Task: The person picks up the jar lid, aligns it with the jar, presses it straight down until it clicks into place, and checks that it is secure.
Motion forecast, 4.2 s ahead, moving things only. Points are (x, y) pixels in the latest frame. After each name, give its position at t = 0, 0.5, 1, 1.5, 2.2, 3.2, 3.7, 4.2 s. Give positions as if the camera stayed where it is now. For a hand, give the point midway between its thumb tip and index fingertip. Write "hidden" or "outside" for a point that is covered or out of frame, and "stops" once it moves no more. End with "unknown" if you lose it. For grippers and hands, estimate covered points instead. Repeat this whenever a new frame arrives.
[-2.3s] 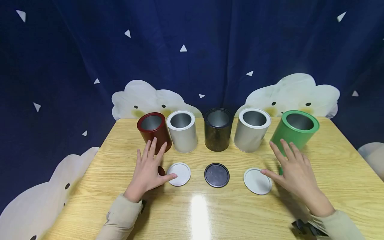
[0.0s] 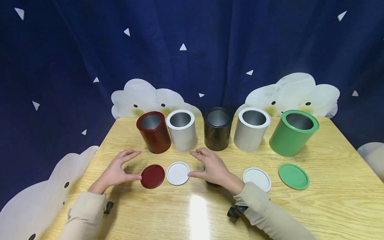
dark red round lid: (152, 176) (152, 176) (152, 176) (152, 176) (152, 176) (152, 172) (150, 168) (150, 164)
left hand: (143, 165) (141, 166) (140, 170) (144, 173) (147, 175) (146, 172) (145, 168) (143, 164)
right hand: (191, 164) (176, 167) (168, 170) (163, 174) (161, 175) (160, 171) (159, 167) (159, 163)

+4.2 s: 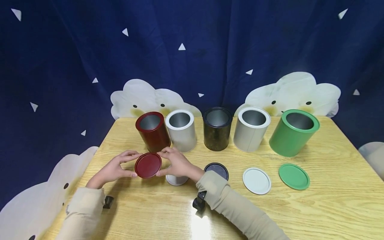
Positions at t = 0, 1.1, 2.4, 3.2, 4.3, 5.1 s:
dark red round lid: (148, 165) (149, 152) (147, 133) (147, 122) (149, 121) (150, 121)
left hand: (142, 165) (142, 153) (140, 136) (139, 124) (144, 122) (145, 122)
right hand: (158, 164) (160, 152) (156, 133) (154, 122) (157, 121) (158, 120)

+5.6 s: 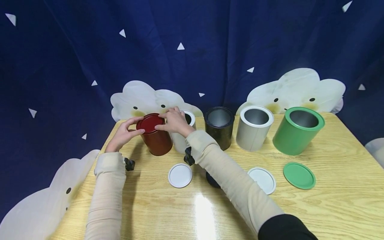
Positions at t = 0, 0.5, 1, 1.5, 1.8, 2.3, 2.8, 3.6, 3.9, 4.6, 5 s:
left hand: (146, 124) (146, 124) (143, 124) (140, 122) (140, 122) (141, 126) (144, 132) (155, 153) (161, 159) (170, 169) (172, 172)
right hand: (159, 121) (159, 122) (160, 122) (159, 121) (161, 120) (164, 124) (172, 134) (183, 147) (187, 153) (192, 166) (192, 172)

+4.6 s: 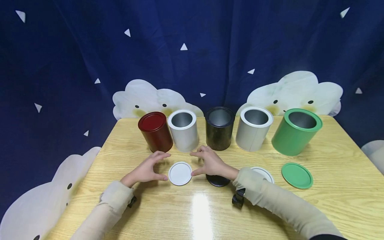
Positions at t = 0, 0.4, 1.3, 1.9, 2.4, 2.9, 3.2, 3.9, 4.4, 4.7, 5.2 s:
white round lid: (180, 173) (180, 173) (180, 173) (180, 172) (180, 170) (180, 164) (180, 161) (180, 153) (179, 148) (179, 143) (178, 135)
left hand: (171, 167) (173, 170) (176, 173) (176, 172) (176, 170) (175, 164) (175, 161) (172, 153) (171, 148) (171, 144) (173, 136)
right hand: (192, 165) (193, 170) (189, 173) (189, 172) (188, 170) (189, 164) (189, 160) (189, 153) (189, 148) (189, 143) (189, 136)

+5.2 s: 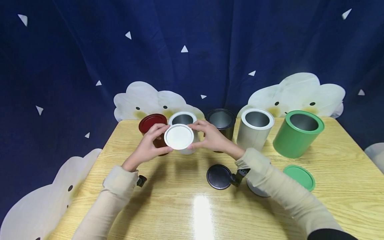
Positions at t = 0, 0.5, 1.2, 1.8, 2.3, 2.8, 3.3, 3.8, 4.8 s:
white round lid: (179, 137) (178, 129) (179, 120) (180, 118) (182, 121) stops
left hand: (173, 138) (173, 131) (175, 121) (176, 119) (177, 122) stops
right hand: (189, 138) (189, 130) (188, 120) (188, 117) (190, 120) (190, 121) stops

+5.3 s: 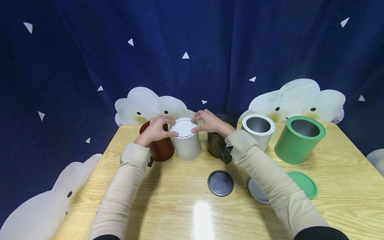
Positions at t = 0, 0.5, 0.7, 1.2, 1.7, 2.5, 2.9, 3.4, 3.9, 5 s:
left hand: (178, 129) (177, 129) (177, 129) (176, 123) (177, 125) (180, 133) (183, 139) (188, 146) (196, 158) (207, 169)
right hand: (193, 126) (193, 127) (193, 127) (192, 123) (198, 124) (212, 130) (220, 136) (229, 145) (240, 156) (239, 171)

